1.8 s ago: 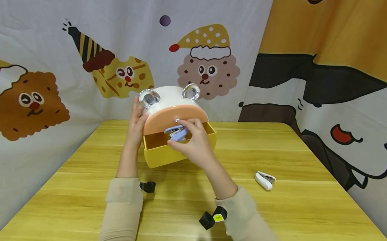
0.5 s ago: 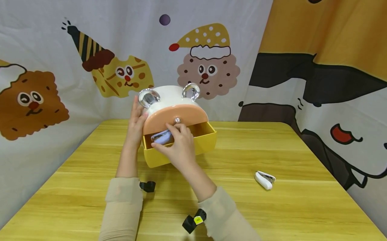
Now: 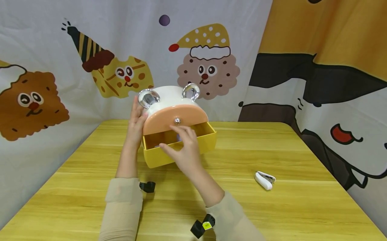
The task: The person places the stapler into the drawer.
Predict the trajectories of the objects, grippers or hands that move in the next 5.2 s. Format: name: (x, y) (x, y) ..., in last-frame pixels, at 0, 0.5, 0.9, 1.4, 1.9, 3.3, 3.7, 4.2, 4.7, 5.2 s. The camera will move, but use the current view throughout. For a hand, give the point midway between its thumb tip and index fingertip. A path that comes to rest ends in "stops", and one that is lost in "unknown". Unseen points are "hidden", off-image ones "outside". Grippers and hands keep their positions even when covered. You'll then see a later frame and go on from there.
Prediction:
yellow drawer: (180, 149) (180, 149) (180, 149) (180, 149) (180, 148) (176, 138) stops
right hand: (165, 135) (181, 139) (186, 148) (184, 153) (182, 153) (178, 139) (179, 141) (182, 148) (181, 153) (179, 155)

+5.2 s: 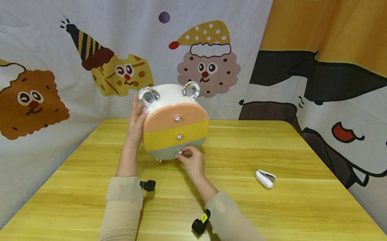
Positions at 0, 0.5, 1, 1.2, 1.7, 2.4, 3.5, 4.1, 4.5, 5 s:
gray-green drawer: (175, 152) (176, 152) (178, 156) (179, 158) (181, 161) stops
right hand: (179, 154) (179, 154) (181, 160) (182, 163) (184, 167) (189, 164) (225, 159) (250, 164) (260, 169) (261, 177)

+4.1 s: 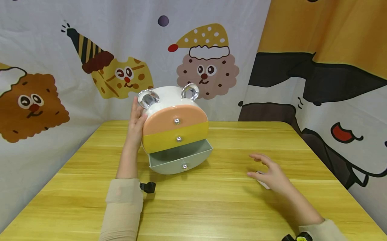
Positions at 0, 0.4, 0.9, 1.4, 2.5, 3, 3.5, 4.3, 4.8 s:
white mini stapler: (264, 181) (264, 181) (265, 179) (265, 178) (249, 167) (236, 161) (222, 153) (204, 147) (197, 148)
right hand: (250, 165) (259, 170) (261, 178) (260, 179) (244, 168) (232, 161) (218, 153) (200, 148) (194, 148)

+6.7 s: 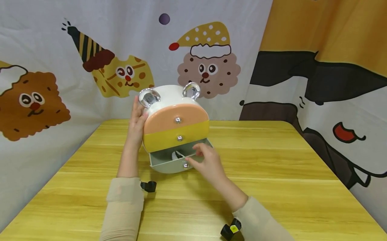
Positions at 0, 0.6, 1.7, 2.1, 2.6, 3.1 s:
gray-green drawer: (181, 162) (181, 162) (179, 158) (178, 154) (177, 152) hidden
right hand: (189, 156) (187, 166) (184, 163) (182, 158) (181, 155) unknown

